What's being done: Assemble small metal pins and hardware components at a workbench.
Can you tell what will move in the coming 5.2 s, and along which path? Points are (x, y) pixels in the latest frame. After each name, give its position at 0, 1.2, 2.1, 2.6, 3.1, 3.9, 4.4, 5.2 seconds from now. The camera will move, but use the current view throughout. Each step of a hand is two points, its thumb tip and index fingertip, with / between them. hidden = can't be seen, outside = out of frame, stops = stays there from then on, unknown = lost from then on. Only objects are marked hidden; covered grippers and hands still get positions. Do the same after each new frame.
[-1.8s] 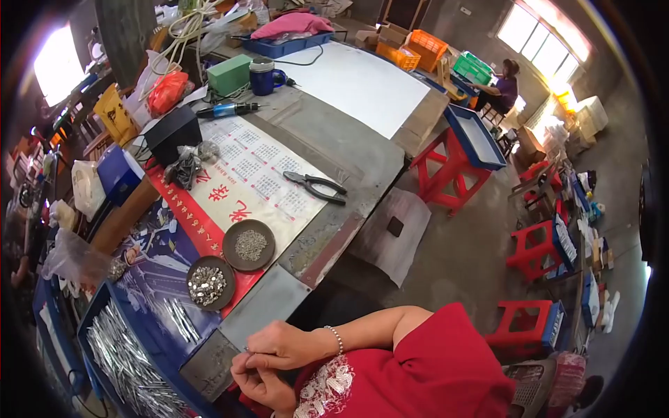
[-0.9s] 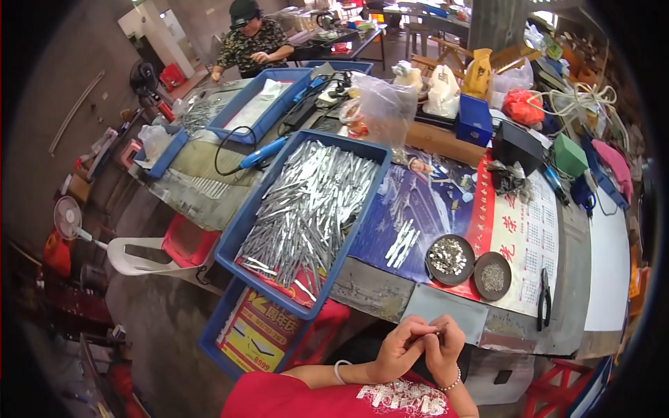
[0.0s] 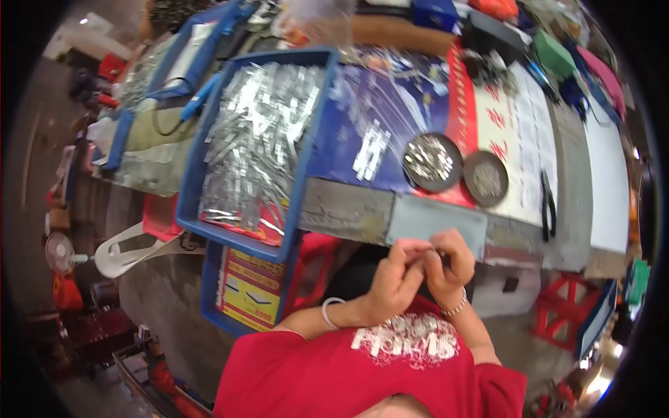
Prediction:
slim silver metal clip: (435, 252) (442, 259) (371, 136) hidden hidden hidden hidden hidden
left hand: (422, 264)/(425, 246) (432, 258)/(438, 260) (373, 149)/(369, 140) (372, 192)/(357, 156) (375, 186)/(361, 154) (374, 284)/(383, 269) (327, 324)/(335, 313) (254, 214)/(256, 203)
right hand: (427, 248)/(433, 248) (450, 240)/(453, 258) (404, 266)/(406, 260) (393, 135)/(390, 117) (379, 145)/(377, 123) outside (400, 390)/(384, 380) (412, 387)/(384, 378)

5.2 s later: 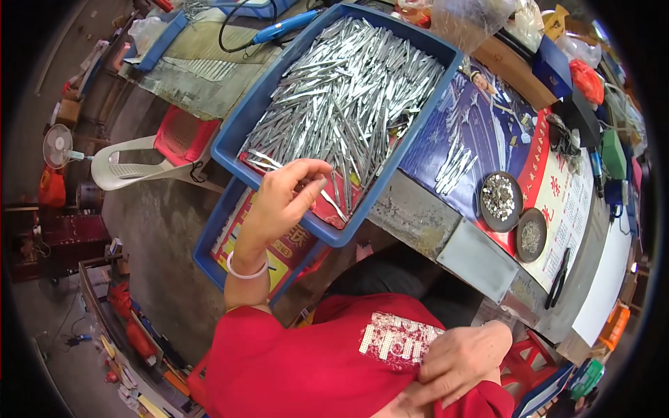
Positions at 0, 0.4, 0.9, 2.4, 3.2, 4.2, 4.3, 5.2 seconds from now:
slim silver metal clip: hidden hidden hidden (463, 283) (451, 283) (465, 257) (464, 256) (467, 264)
tiny metal spring: hidden hidden hidden hidden hidden hidden (532, 241) (474, 273)
left hand: (323, 184)/(329, 172) (330, 178)/(325, 168) (326, 178)/(317, 173) (450, 298)/(454, 299) (449, 284)/(457, 283) (459, 255)/(468, 262) (459, 254)/(468, 262) (462, 258)/(464, 271)
right hand: (440, 408)/(417, 396) (437, 411)/(424, 402) (443, 413)/(437, 401) (472, 283)/(466, 291) (488, 264)/(482, 269) (533, 243)/(536, 243) (536, 243)/(538, 243) (479, 271)/(480, 273)

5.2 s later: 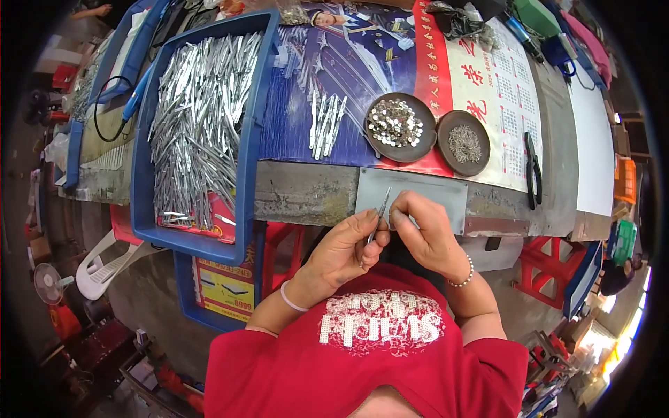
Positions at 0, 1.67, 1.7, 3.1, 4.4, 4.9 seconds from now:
slim silver metal clip: (378, 216) (397, 227) (397, 226) (395, 234) (395, 250) (392, 248)
left hand: (370, 211)/(381, 224) (389, 233)/(388, 245) (389, 233)/(388, 245) (389, 238)/(389, 248) (391, 251)/(389, 261) (391, 246)/(390, 257)
right hand: (397, 217)/(400, 218) (398, 226)/(406, 229) (397, 227)/(406, 229) (398, 233)/(403, 234) (398, 251)/(403, 249) (397, 245)/(402, 239)

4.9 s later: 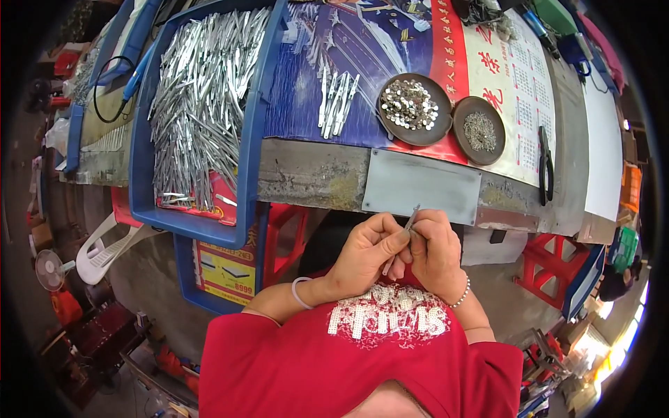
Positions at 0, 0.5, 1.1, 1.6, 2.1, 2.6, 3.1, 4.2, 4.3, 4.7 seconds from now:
slim silver metal clip: (403, 235) (414, 242) (413, 231) (412, 238) (391, 203) (390, 193) (391, 182) (402, 198) (405, 199) (408, 202)
left hand: (403, 233)/(401, 244) (410, 247)/(403, 256) (403, 235)/(416, 234) (407, 244)/(416, 236) (382, 216)/(393, 208) (384, 206)/(391, 196) (385, 200)/(393, 182) (392, 214)/(398, 196) (398, 217)/(401, 197) (404, 217)/(405, 200)
right hand: (409, 232)/(415, 226) (415, 245)/(422, 237) (422, 236)/(415, 228) (416, 227)/(421, 235) (440, 154)/(441, 136) (437, 160)/(440, 151) (404, 208)/(411, 203) (401, 203)/(408, 196) (405, 206)/(412, 199) (409, 209)/(415, 200)

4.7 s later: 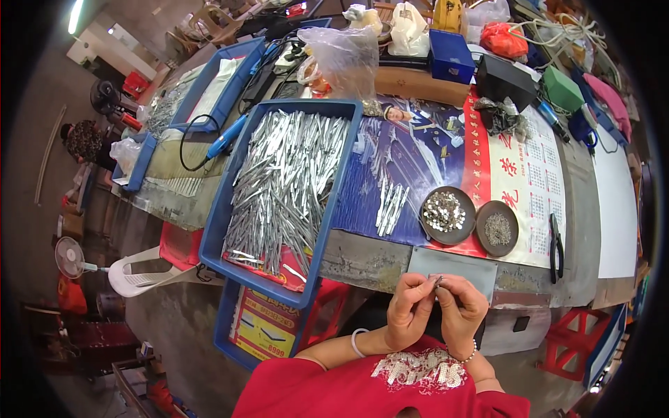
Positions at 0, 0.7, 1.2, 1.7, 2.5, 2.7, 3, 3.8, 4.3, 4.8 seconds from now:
slim silver metal clip: (436, 284) (446, 283) (447, 284) (451, 288) (438, 277) (445, 281) (451, 283) (429, 280) (428, 284) (425, 288)
left hand: (432, 296)/(434, 282) (438, 297)/(443, 283) (438, 299)/(443, 284) (440, 298)/(453, 282) (425, 292)/(433, 276) (430, 297)/(437, 280) (438, 300)/(445, 283) (425, 296)/(424, 284) (422, 292)/(423, 283) (419, 302)/(420, 290)
right hand: (436, 289)/(441, 283) (443, 285)/(448, 289) (442, 287)/(448, 291) (453, 296)/(454, 289) (432, 284)/(438, 280) (431, 284)/(437, 285) (440, 282)/(445, 290) (444, 268)/(479, 235) (440, 273)/(433, 283) (420, 285)/(428, 290)

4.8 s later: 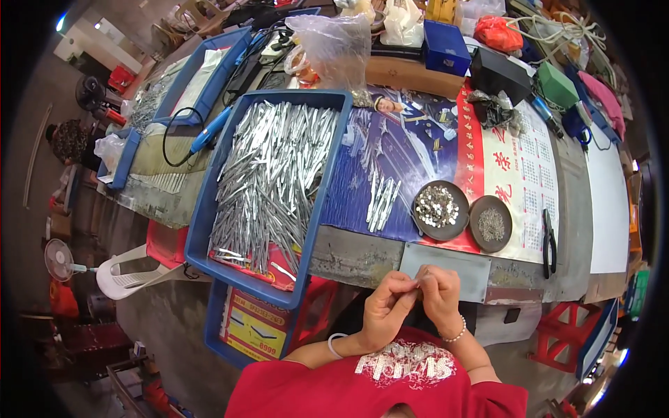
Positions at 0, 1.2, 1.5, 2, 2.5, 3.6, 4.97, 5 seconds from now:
slim silver metal clip: (418, 283) (422, 286) (366, 206) hidden hidden hidden hidden hidden
slim silver metal clip: hidden hidden hidden hidden hidden (296, 258) (249, 279) (251, 290)
left hand: (413, 297)/(414, 286) (414, 287)/(420, 288) (363, 211)/(361, 206) (335, 259)/(337, 246) (224, 242)/(224, 236) (285, 254)/(289, 247) (277, 277)/(267, 270) (286, 287)/(276, 278)
right hand: (414, 280)/(421, 285) (434, 270)/(428, 286) (424, 282)/(419, 285) (398, 296)/(403, 299) (379, 317)/(383, 311) (374, 324)/(378, 317) (412, 304)/(412, 295) (429, 291)/(430, 282)

